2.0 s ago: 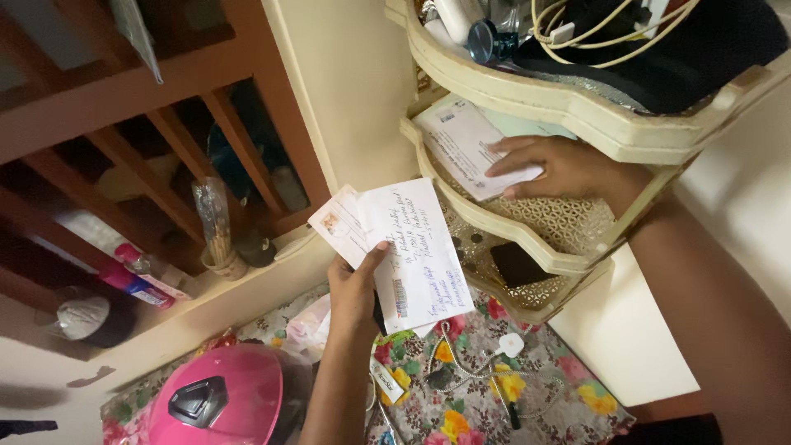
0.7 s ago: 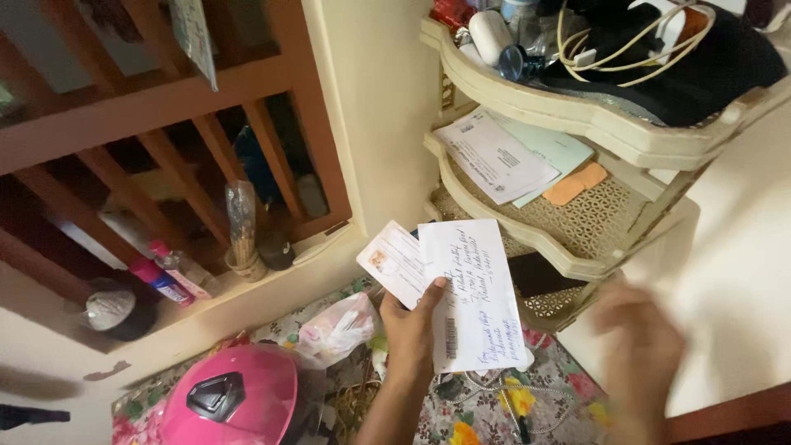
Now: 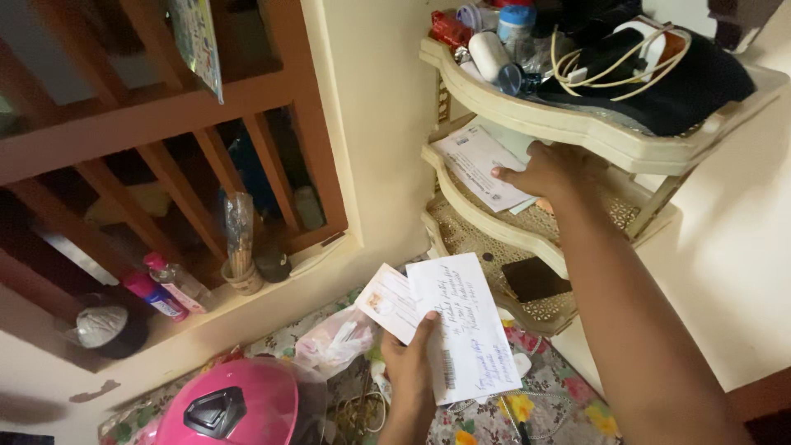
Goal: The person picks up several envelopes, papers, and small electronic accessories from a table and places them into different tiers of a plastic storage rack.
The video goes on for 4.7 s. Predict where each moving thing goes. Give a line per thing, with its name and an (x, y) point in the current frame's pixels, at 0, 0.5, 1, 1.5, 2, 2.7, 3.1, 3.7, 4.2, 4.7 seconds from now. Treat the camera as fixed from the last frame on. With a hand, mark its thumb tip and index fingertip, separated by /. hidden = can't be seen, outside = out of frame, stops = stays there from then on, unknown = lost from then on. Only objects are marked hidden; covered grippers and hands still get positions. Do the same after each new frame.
white handwritten envelope: (465, 329) (476, 337) (480, 347) (472, 347) (422, 338) (413, 338) (423, 317) (453, 325) (470, 296) (507, 175)
long pale stamped slip: (389, 302) (404, 308) (408, 314) (400, 311) (358, 320) (354, 338) (354, 312) (375, 297) (373, 282) (432, 295)
dark navy envelope: hidden hidden hidden hidden hidden hidden hidden hidden (387, 242) (437, 264)
white printed envelope: (486, 167) (482, 170) (482, 175) (485, 155) (492, 169) (492, 169) (492, 169) (471, 155) (474, 181) (474, 181)
pale green envelope: (513, 143) (513, 144) (511, 146) (515, 212) (464, 242) (453, 220) (493, 245) stops
left hand: (430, 314)/(421, 306) (444, 325)/(438, 319) (450, 333)/(439, 322) (441, 330)/(434, 322) (389, 324)/(383, 315) (387, 335)/(378, 321) (397, 313)/(390, 303) (420, 306)/(407, 295) (418, 286)/(402, 271) (422, 281)/(419, 272)
right hand: (492, 177)/(531, 145) (497, 179)/(519, 149) (496, 174)/(534, 155) (536, 150)/(536, 132) (491, 292)/(478, 275) (468, 248)/(472, 227) (479, 266)/(473, 256) (483, 180)/(475, 174) (486, 279)/(506, 228) (540, 139)/(542, 113)

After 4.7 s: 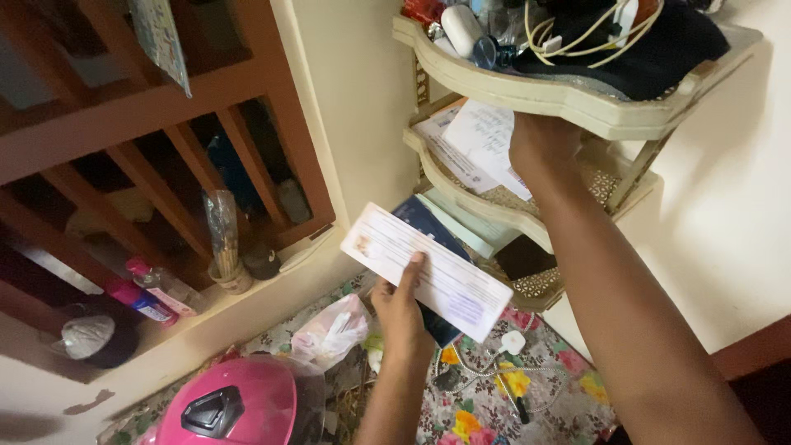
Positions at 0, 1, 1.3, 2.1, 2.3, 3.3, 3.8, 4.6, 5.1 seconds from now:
white handwritten envelope: (492, 146) (476, 130) (498, 113) (498, 113) (498, 113) (498, 113) (503, 112) (510, 123) (506, 128)
long pale stamped slip: (426, 272) (446, 250) (452, 180) (498, 142) (497, 139) (467, 133) (472, 143) stops
dark navy envelope: (430, 241) (397, 245) (400, 177) (466, 146) (462, 144) (456, 153) (483, 131) (485, 137) (487, 138)
orange envelope: (514, 128) (514, 128) (514, 128) (514, 128) (514, 128) (514, 128) (514, 128) (514, 128) (514, 162)
left hand: (416, 259)/(413, 251) (436, 239)/(420, 231) (429, 177)/(418, 172) (508, 177)/(493, 167) (505, 175)/(489, 163) (493, 160)/(469, 136) (494, 169)/(469, 137) (507, 176)/(475, 153) (506, 173)/(457, 138)
right hand: (524, 109)/(524, 82) (467, 139)/(476, 128) (467, 170)/(462, 156) (512, 154)/(532, 136) (511, 174)/(513, 145) (494, 154)/(486, 148) (513, 144)/(526, 142) (517, 173)/(520, 151) (510, 152)/(527, 128)

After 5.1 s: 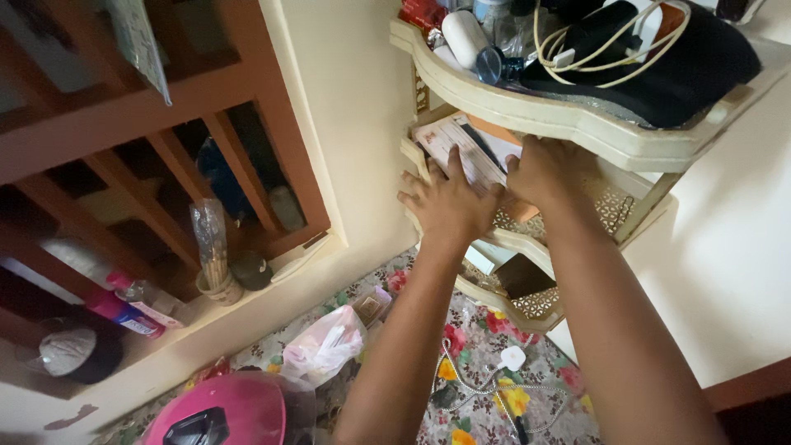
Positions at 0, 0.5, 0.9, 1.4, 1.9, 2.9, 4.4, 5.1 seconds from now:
white handwritten envelope: (501, 150) hidden hidden hidden hidden outside outside outside
long pale stamped slip: (463, 155) (491, 168) (497, 163) (340, 276) outside outside outside outside
dark navy envelope: (482, 146) (461, 168) (474, 176) (345, 264) outside outside outside outside
white printed envelope: hidden (438, 147) (453, 164) (423, 300) (398, 415) outside outside outside
orange envelope: (509, 185) (525, 217) (535, 210) (265, 242) (426, 437) outside outside outside
left hand: (501, 187)/(450, 147) (497, 192)/(458, 150) (474, 180)/(430, 140) (362, 292)/(372, 266) outside outside outside outside
right hand: (507, 161)/(526, 135) (492, 154)/(517, 115) (505, 153)/(535, 120) (400, 297)/(381, 270) outside/(427, 438) outside outside outside

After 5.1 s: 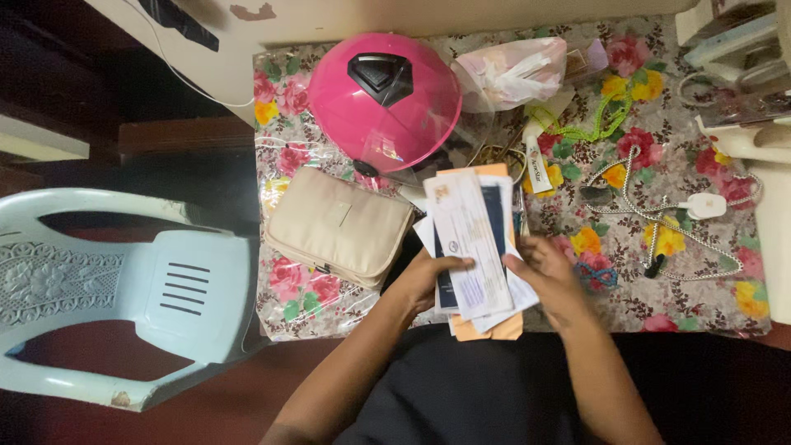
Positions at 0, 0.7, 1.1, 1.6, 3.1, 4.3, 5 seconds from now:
white handwritten envelope: (514, 272) (623, 194) (485, 238) (522, 237) (435, 281) (460, 227) (448, 188)
long pale stamped slip: (468, 245) (469, 232) (501, 313) hidden hidden (481, 325) (480, 302)
dark navy envelope: (492, 222) (493, 209) (519, 203) hidden hidden (441, 320) (443, 301)
white printed envelope: (497, 188) (425, 216) (518, 174) hidden hidden hidden hidden
orange envelope: (487, 284) (515, 253) (527, 241) (526, 234) (430, 230) (501, 180) (489, 181)
blue leaflet with yellow note: hidden hidden hidden hidden hidden (495, 249) (467, 239)
left hand: (468, 266)/(473, 244) (469, 249)/(470, 225) (486, 263)/(491, 237) (498, 258)/(471, 177) (434, 298)/(439, 282) (460, 254)/(466, 239) (458, 245)/(459, 230)
right hand: (509, 262)/(512, 244) (652, 231)/(665, 220) (510, 258)/(527, 242) (568, 260)/(552, 238) (438, 224)/(434, 200) (526, 235)/(523, 225) (516, 209)/(514, 199)

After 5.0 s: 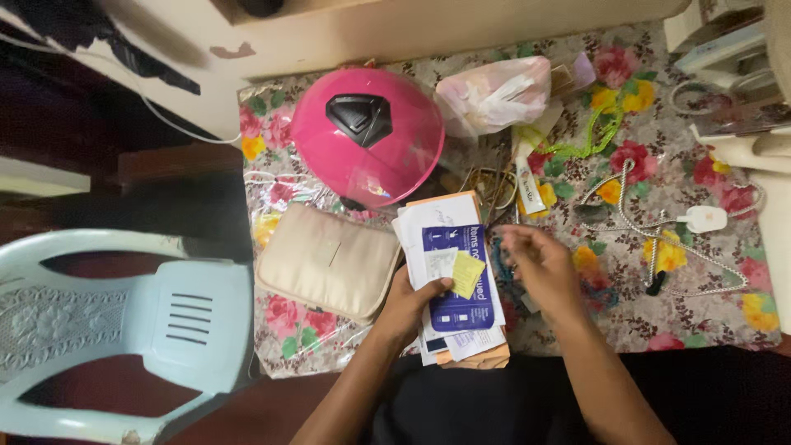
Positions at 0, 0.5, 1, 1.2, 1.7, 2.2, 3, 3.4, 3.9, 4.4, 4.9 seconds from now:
white handwritten envelope: (435, 225) (486, 191) (499, 175) (505, 173) (505, 182) (466, 205) (582, 218) (586, 201) (597, 198) (620, 204) (646, 224)
long pale stamped slip: (475, 345) (478, 331) (488, 322) (491, 321) (491, 328) (467, 321) (569, 311) (585, 288) (584, 286) (593, 293) (617, 299)
dark navy envelope: (436, 345) (436, 334) (443, 328) (444, 326) (446, 330) (485, 314) (538, 292) (559, 279) hidden hidden hidden
orange envelope: (477, 216) (492, 198) (506, 205) (506, 195) (512, 201) (466, 338) (556, 327) (583, 303) (578, 299) (584, 305) (606, 313)
blue leaflet with yellow note: (457, 277) (480, 260) (491, 248) (494, 247) (494, 256) (463, 263) (588, 264) (596, 244) (599, 241) (617, 247) (634, 260)
pinkish white plastic bag: (493, 95) (493, 95) (484, 57) (473, 65) stops
white paper scrap: (544, 121) (544, 121) (544, 121) (545, 109) (546, 128) (579, 156) stops
blue bead string: (596, 297) (596, 297) (596, 297) (596, 297) (596, 297) (596, 297) (596, 297) (596, 297) (596, 297) (596, 297) (511, 260)
left hand: (448, 285)/(449, 267) (454, 279)/(458, 263) (461, 277)/(467, 264) (460, 274)/(466, 261) (462, 277)/(468, 264) (431, 274)/(436, 264) (441, 319)/(445, 307) (415, 331)/(403, 298) (443, 309)/(418, 281) (475, 339)/(447, 338) (479, 311)/(462, 305)
right hand: (507, 244)/(504, 231) (517, 158)/(522, 152) (475, 112)/(502, 88) (512, 123)/(521, 115) (537, 137)/(547, 137) (590, 200)/(606, 198) (570, 277)/(581, 255) (591, 255)/(606, 235) (594, 253)/(623, 234) (589, 251)/(599, 246) (510, 268)/(521, 259)

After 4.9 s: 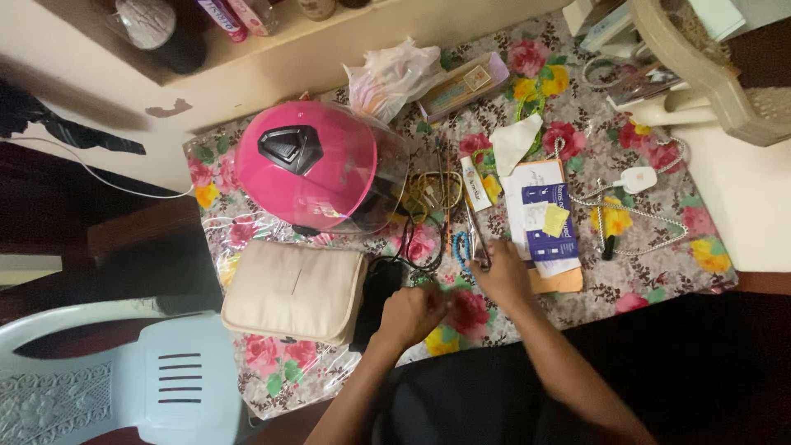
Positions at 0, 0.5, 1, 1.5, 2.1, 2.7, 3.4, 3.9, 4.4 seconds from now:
blue bead string: (465, 251) (474, 267) hidden hidden hidden hidden hidden hidden hidden
slim silver metal tool: (477, 237) (495, 235) (495, 235) (495, 235) hidden hidden hidden hidden hidden
left hand: (449, 306)/(434, 304) (456, 257)/(449, 242) (460, 272)/(464, 262) (484, 300)/(484, 272) (638, 159)/(633, 136) outside unknown
right hand: (474, 260)/(484, 249) (486, 280)/(485, 253) (476, 297)/(473, 279) (483, 279)/(485, 266) (733, 142)/(733, 108) unknown

